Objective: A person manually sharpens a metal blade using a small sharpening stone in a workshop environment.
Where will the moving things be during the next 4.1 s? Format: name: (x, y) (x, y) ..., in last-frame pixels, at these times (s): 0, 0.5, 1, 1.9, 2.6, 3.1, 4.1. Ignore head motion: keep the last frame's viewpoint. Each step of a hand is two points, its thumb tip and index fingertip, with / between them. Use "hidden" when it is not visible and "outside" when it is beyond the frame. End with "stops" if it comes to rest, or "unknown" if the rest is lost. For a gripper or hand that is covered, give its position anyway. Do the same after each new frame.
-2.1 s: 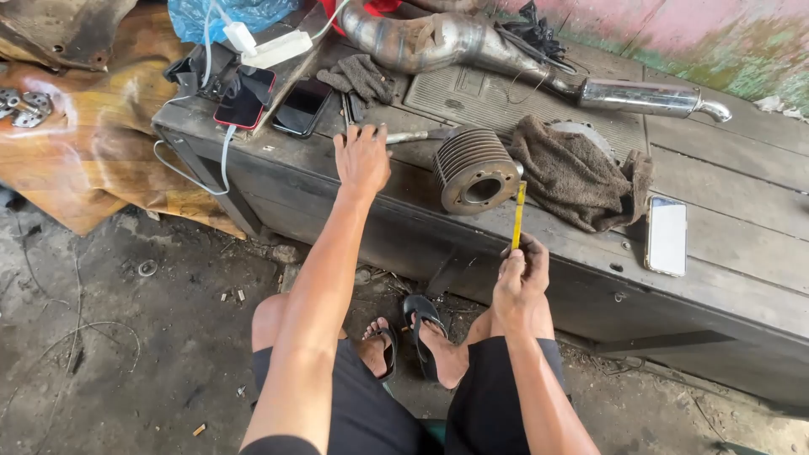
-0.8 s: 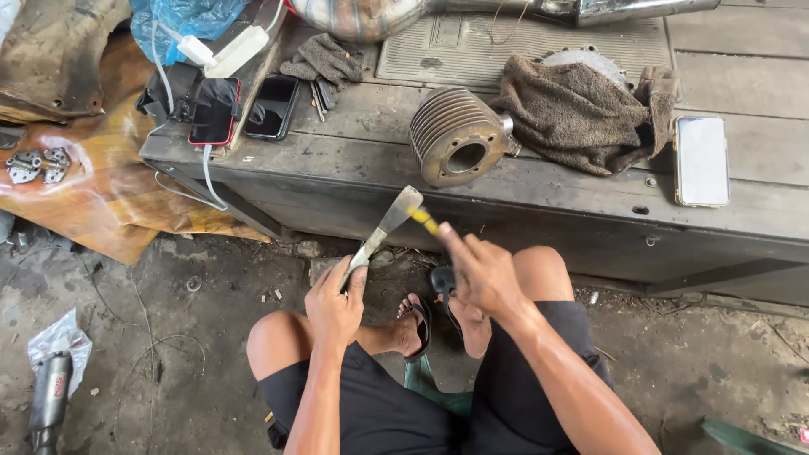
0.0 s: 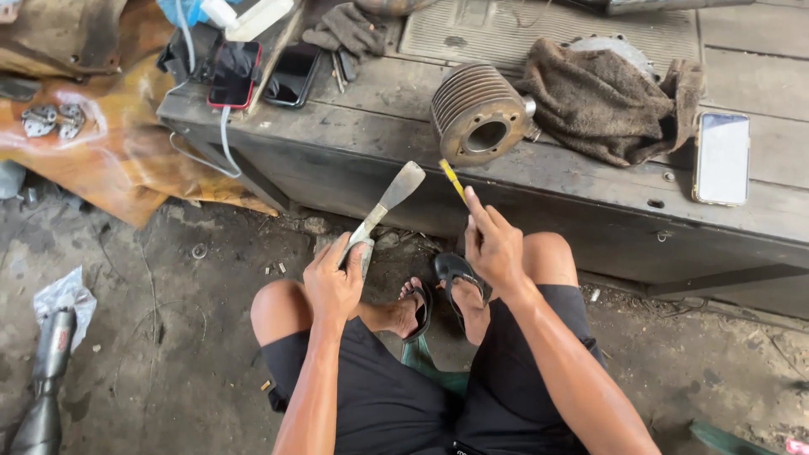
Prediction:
metal scraper blade: (378, 214) (356, 246) (326, 228) (338, 249) (347, 275) (303, 322) (331, 307)
small yellow-handled brush tool: (459, 188) (389, 240) (320, 159) (358, 234) (389, 206) (323, 298) (345, 290)
left hand: (363, 245)/(352, 234) (348, 284)/(331, 274) (314, 268)/(321, 270) (327, 285)/(341, 287) (340, 306)/(325, 300) (290, 364)/(301, 354) (326, 343)/(339, 349)
right hand: (474, 221)/(465, 191) (421, 258)/(399, 239) (383, 152)/(339, 128) (372, 239)/(379, 236) (402, 212)/(413, 218) (338, 302)/(352, 309) (358, 287)/(375, 303)

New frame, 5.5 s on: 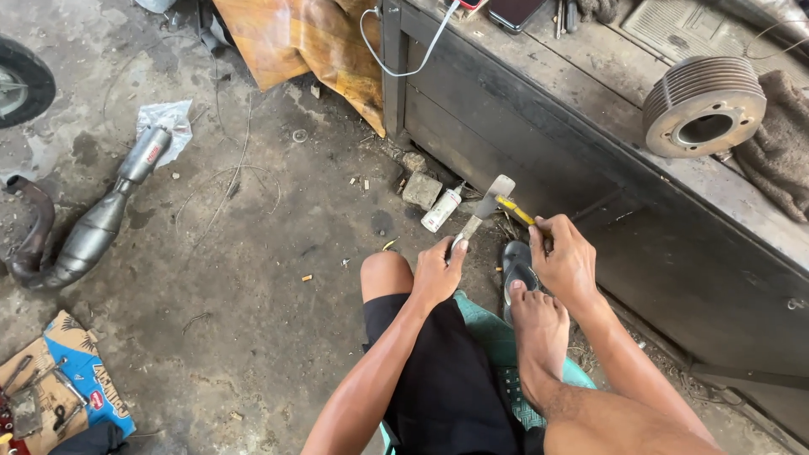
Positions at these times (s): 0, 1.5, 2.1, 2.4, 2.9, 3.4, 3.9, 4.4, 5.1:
metal scraper blade: (477, 220) (482, 217) (476, 219) (463, 217) (457, 214) (464, 211) (469, 210) (472, 211) (477, 209)
small yellow-handled brush tool: (522, 217) (532, 217) (526, 218) (517, 219) (522, 211) (537, 203) (539, 205) (546, 204) (552, 205)
left hand: (462, 242)/(464, 251) (465, 241)/(467, 248) (462, 243)/(463, 248) (447, 244)/(448, 254) (441, 243)/(444, 250) (445, 240)/(452, 249) (448, 238)/(456, 244) (450, 239)/(456, 235) (456, 237)/(465, 240)
right hand: (535, 231)/(540, 227) (545, 236)/(551, 233) (538, 235)/(543, 234) (526, 232)/(533, 227) (530, 222)/(541, 218) (546, 218)/(552, 212) (547, 219)/(553, 212) (555, 219)/(559, 210) (559, 220)/(564, 213)

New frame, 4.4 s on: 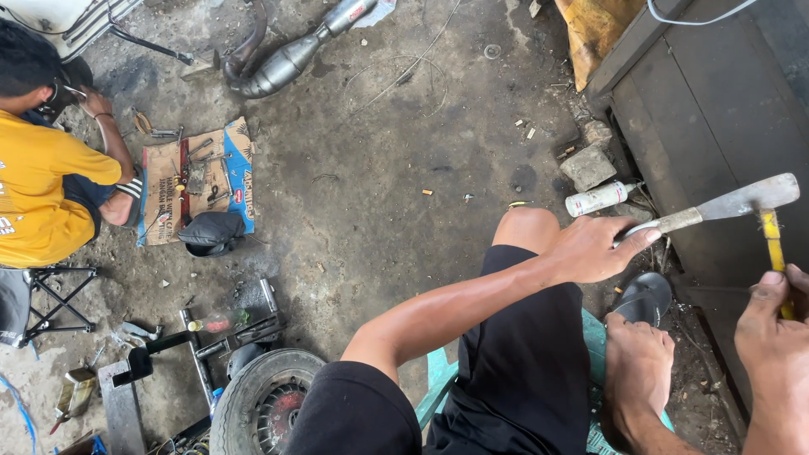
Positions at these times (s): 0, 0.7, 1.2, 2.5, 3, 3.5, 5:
metal scraper blade: (695, 215) (705, 216) (706, 218) (698, 225) (697, 225) (696, 229) (684, 243)
small yellow-handled brush tool: (776, 255) (785, 261) (786, 262) (765, 266) (756, 266) (761, 268) (773, 274)
left hand: (652, 231)/(644, 230) (662, 233)/(652, 241) (664, 235)/(655, 249) (658, 242)/(654, 247) (659, 241)/(656, 249) (659, 245)/(656, 255) (649, 258)/(641, 267)
right hand: (776, 277)/(789, 271) (783, 283)/(796, 278) (786, 284)/(797, 279) (764, 285)/(780, 285) (757, 285)/(777, 287) (762, 287)/(778, 287) (778, 295)/(782, 297)

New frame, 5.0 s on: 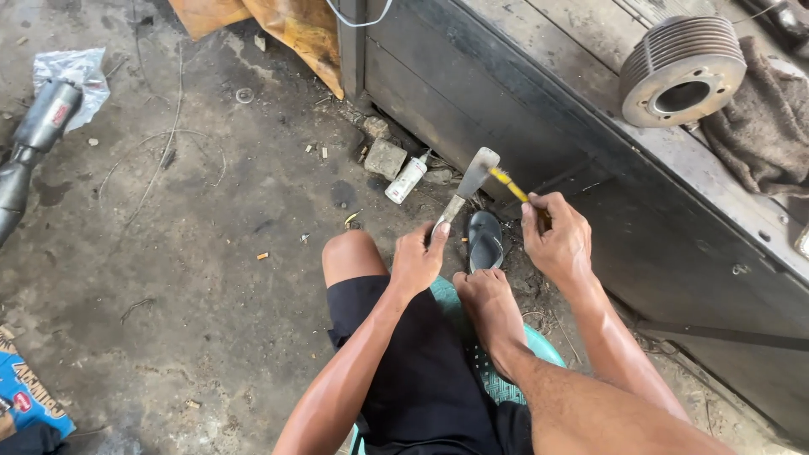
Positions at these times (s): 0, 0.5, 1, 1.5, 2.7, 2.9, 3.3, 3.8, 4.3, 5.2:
metal scraper blade: (459, 200) (463, 203) (472, 210) (475, 214) (476, 211) stops
small yellow-handled brush tool: (518, 192) (521, 199) (527, 201) (535, 205) (537, 204) (523, 210) (533, 206) (527, 211) (534, 207) (560, 196)
right hand: (529, 206)/(533, 205) (534, 213)/(535, 212) (538, 216)/(542, 213) (546, 220)/(548, 219) (547, 220)/(552, 220) (534, 226)/(541, 226) (543, 221)/(547, 221) (537, 227)/(542, 226) (542, 224)/(548, 224) (568, 215)/(574, 214)

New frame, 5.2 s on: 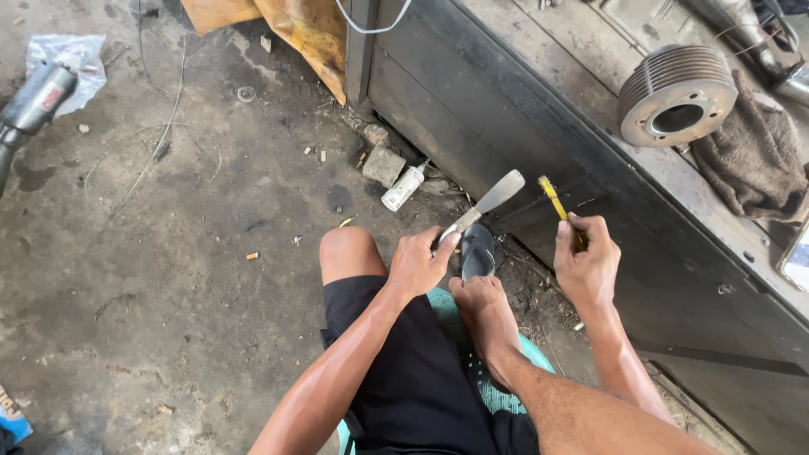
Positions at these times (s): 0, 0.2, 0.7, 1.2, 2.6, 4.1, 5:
small yellow-handled brush tool: (559, 207) (537, 214) (561, 211) (551, 214) (548, 216) (558, 215) (546, 218)
right hand: (566, 225)/(571, 226) (545, 230)/(548, 231) (568, 227)/(572, 225) (559, 229)/(562, 231) (552, 231)/(558, 231) (563, 231)/(568, 231) (553, 231)/(556, 233)

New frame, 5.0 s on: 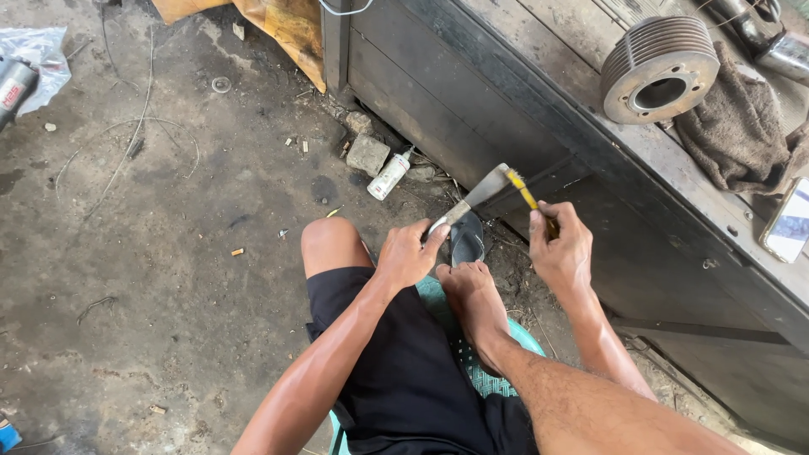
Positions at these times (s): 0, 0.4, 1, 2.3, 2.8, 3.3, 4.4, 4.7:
metal scraper blade: (465, 205) (457, 199) (460, 201) (459, 198) (461, 199) (442, 190) (463, 200) (464, 202)
small yellow-handled brush tool: (531, 201) (547, 197) (534, 197) (534, 205) (535, 199) (547, 205) (528, 208) (522, 209)
left hand: (445, 227)/(437, 237) (440, 223)/(434, 233) (438, 223)/(435, 234) (439, 221)/(439, 224) (441, 222)/(440, 227) (422, 215)/(427, 226) (441, 222)/(447, 223) (440, 223)/(446, 223)
right hand: (538, 214)/(542, 215) (555, 212)/(558, 212) (542, 212)/(545, 213) (539, 219)/(546, 218) (542, 212)/(546, 213) (553, 218)/(559, 216) (538, 222)/(538, 210) (533, 223)/(533, 212)

